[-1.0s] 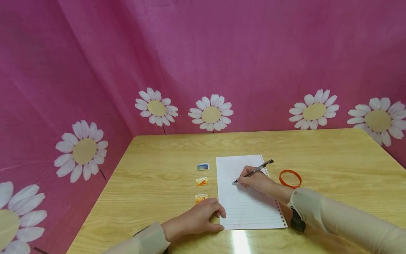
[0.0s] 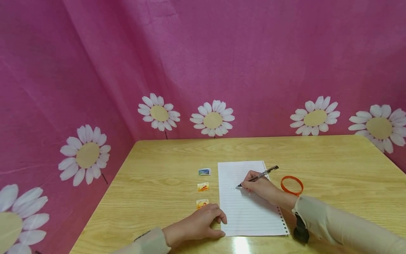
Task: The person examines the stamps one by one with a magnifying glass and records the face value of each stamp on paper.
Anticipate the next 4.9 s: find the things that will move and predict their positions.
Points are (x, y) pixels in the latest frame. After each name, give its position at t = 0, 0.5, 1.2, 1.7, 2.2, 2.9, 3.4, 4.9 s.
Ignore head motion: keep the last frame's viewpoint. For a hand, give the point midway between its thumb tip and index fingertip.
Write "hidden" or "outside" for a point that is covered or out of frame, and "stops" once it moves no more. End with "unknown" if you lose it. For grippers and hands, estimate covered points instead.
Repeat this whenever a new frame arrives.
black ballpoint pen: (258, 177) (257, 178) (257, 177) (257, 178) (258, 177) (260, 180) (263, 181) (289, 181)
right hand: (244, 182) (243, 183) (244, 183) (244, 183) (243, 182) (244, 182) (246, 183) (268, 182)

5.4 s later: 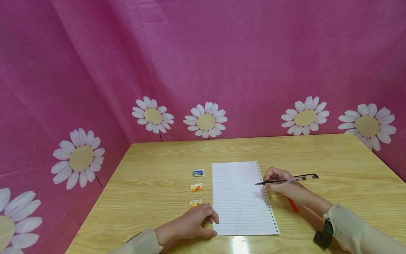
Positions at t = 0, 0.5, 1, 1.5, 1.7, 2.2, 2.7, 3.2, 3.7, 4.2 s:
black ballpoint pen: (287, 180) (300, 180) (311, 179) (324, 179) (328, 179) (335, 177) (337, 176) (337, 180) (331, 188) (329, 192)
right hand: (265, 181) (275, 180) (285, 179) (296, 176) (300, 176) (305, 168) (308, 168) (311, 169) (316, 170) (314, 171)

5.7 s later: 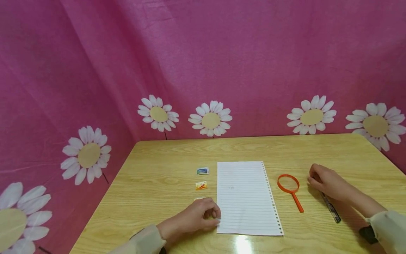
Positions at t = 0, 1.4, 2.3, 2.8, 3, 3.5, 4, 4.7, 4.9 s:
orange magnifying glass: (292, 192) (292, 192) (294, 191) (293, 188) (293, 185) (293, 183) (287, 183) (278, 182) (275, 182)
left hand: (221, 215) (201, 182) stops
right hand: (307, 176) (296, 197) (298, 195) (298, 193) (298, 190) (298, 186) (292, 186) (284, 185) (281, 184)

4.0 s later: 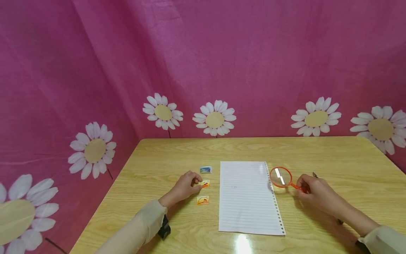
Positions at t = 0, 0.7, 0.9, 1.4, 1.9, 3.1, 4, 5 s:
orange magnifying glass: (290, 183) (281, 182) (278, 182) (266, 181) (256, 181) (232, 183) (223, 184) (221, 185)
right hand: (295, 187) (287, 185) (283, 184) (272, 183) (263, 182) (239, 183) (231, 183) (230, 184)

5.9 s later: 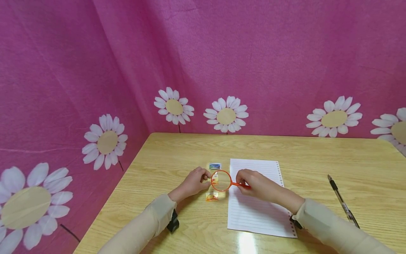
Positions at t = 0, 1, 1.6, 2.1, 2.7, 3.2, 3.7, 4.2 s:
orange magnifying glass: (231, 183) (238, 183) (244, 183) (248, 183) (253, 183) (258, 183) (265, 183) (272, 185)
right hand: (240, 183) (247, 182) (252, 183) (257, 183) (261, 184) (266, 184) (272, 185) (278, 186)

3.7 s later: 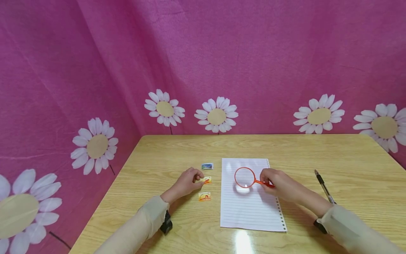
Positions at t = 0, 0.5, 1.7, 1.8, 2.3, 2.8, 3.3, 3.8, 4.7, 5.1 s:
orange magnifying glass: (255, 181) (262, 181) (282, 180) (284, 180) (292, 180) (299, 181) (302, 180) (303, 182) (302, 189) (301, 190)
right hand: (262, 182) (268, 182) (288, 182) (290, 182) (296, 184) (303, 184) (306, 184) (307, 185) (302, 195) (301, 197)

